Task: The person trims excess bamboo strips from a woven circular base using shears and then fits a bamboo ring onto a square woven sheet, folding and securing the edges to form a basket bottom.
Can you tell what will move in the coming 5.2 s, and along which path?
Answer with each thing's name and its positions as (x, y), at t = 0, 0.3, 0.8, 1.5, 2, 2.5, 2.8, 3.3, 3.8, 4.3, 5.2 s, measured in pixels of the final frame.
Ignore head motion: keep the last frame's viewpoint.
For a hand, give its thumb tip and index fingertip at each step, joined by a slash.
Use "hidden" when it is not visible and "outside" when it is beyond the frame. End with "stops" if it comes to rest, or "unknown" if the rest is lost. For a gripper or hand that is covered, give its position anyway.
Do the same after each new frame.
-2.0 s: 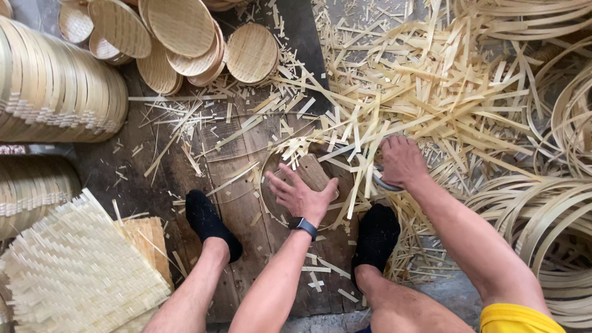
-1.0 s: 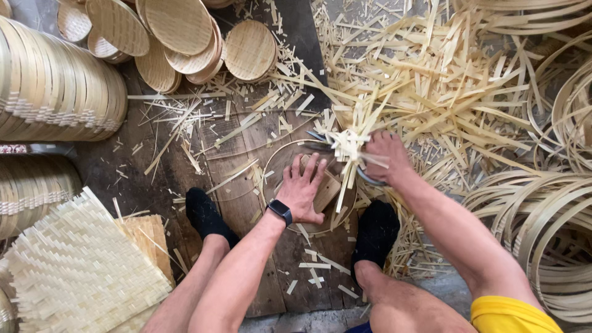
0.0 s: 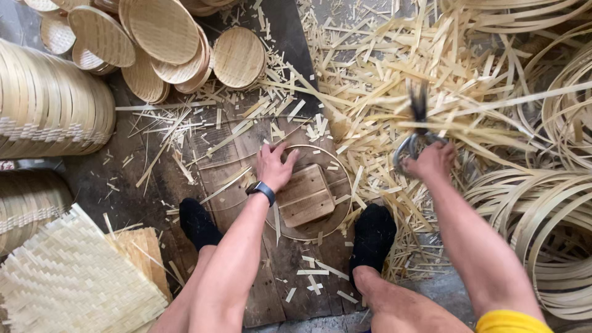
metal shears: (418, 135) (404, 138) stops
round wooden mold with block handle: (306, 192) (306, 192) (306, 192) (304, 184) (298, 178) (294, 171) (300, 168) (306, 170) (320, 171) (358, 196) hidden
round woven bamboo tray: (304, 192) (309, 194) (308, 195) (304, 186) (298, 179) (277, 168) (283, 162) (293, 164) (304, 171) (260, 167) (279, 182)
left hand: (298, 152)/(285, 143) (310, 148)/(304, 147) (265, 151)/(264, 150) (255, 199)/(265, 194) (286, 216)/(290, 216) (261, 195)/(262, 176) (262, 192)/(261, 171) (271, 185)/(269, 165) (285, 208)/(281, 175) (211, 182)/(221, 168) (232, 186)/(231, 177)
right hand: (413, 158)/(441, 142) (347, 172)/(348, 170) (348, 186)/(353, 181) (348, 196)/(343, 194) (335, 200)/(335, 201) (282, 200)/(323, 137) (288, 186)/(317, 151) (296, 188)/(320, 153) (322, 183)/(321, 172) (394, 200)/(360, 183) (336, 185)/(335, 179)

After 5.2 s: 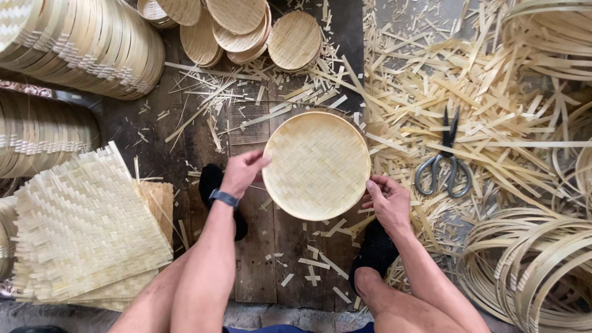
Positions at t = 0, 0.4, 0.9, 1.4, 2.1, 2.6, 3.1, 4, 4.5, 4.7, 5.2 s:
round woven bamboo tray: (316, 166) (318, 165) (327, 146) outside outside outside outside outside hidden hidden hidden
square woven bamboo sheet: (92, 222) (92, 222) (92, 222) (92, 222) (92, 222) (92, 222) (60, 192) (97, 175) (330, 150) (329, 153) (333, 150)
left hand: (266, 160)/(265, 152) (270, 165)/(263, 159) (316, 203)/(327, 187) (21, 12)/(33, 6) (24, 32)/(26, 9) (147, 154)/(82, 132) (73, 221)/(78, 215) (150, 215)/(150, 192) (314, 197)/(307, 183) (276, 161)/(276, 162) (279, 161)/(278, 159)
right hand: (370, 182)/(368, 177) (368, 186)/(367, 182) (372, 209)/(374, 203) (376, 201)/(376, 199) (359, 187)/(361, 186) (375, 195)/(375, 192) (378, 203)/(379, 198) (379, 203)/(382, 198) (381, 162)/(384, 162) (376, 166)/(381, 166) (386, 167)/(393, 163)

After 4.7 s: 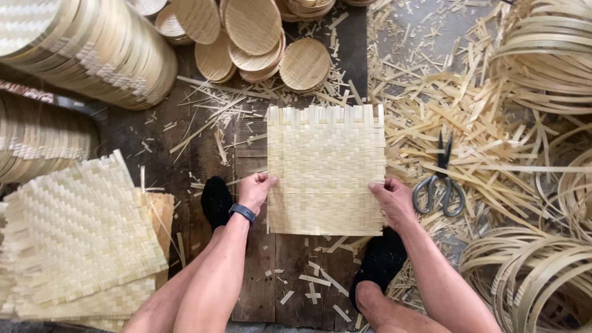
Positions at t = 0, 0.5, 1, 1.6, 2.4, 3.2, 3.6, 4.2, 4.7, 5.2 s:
thin bamboo ring: hidden hidden outside outside (389, 227) (380, 216) (361, 171) (332, 172) (329, 180) (329, 179)
left hand: (275, 175)/(275, 176) (277, 175)/(275, 173) (282, 170)/(278, 167) (323, 149)/(313, 134) (332, 172)/(332, 191) (318, 174)/(327, 195) (286, 154)/(293, 174) (274, 166)/(277, 161) (282, 177)/(278, 172) (283, 175)/(279, 171)
right hand: (370, 184)/(374, 184) (379, 186)/(385, 182) outside outside (417, 190)/(428, 154) (416, 156)/(417, 182) (462, 175)/(446, 160) (389, 171)/(393, 162) (377, 178)/(382, 173) (377, 179)/(383, 174)

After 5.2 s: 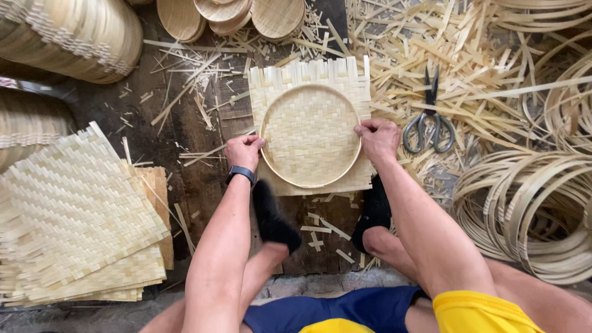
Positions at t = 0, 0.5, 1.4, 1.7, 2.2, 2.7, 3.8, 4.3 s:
square woven bamboo sheet: (311, 128) (311, 128) (316, 126) (315, 122) (313, 126) (310, 136) (295, 134) (301, 142)
thin bamboo ring: (311, 136) (310, 137) (319, 138) (315, 130) (313, 129) (311, 137) (295, 135) hidden
left hand: (263, 139)/(258, 137) (263, 142)/(257, 140) (313, 89)/(308, 91) (312, 80)/(308, 79) (311, 78)/(303, 91) (309, 80)/(300, 93) (269, 101)/(258, 113) (299, 192)/(299, 181)
right hand: (358, 129)/(363, 123) (359, 129)/(365, 123) (294, 184)/(290, 158) (320, 98)/(322, 80) (323, 77)/(323, 72) (338, 81)/(339, 99) (369, 80)/(369, 77) (408, 143)/(424, 133)

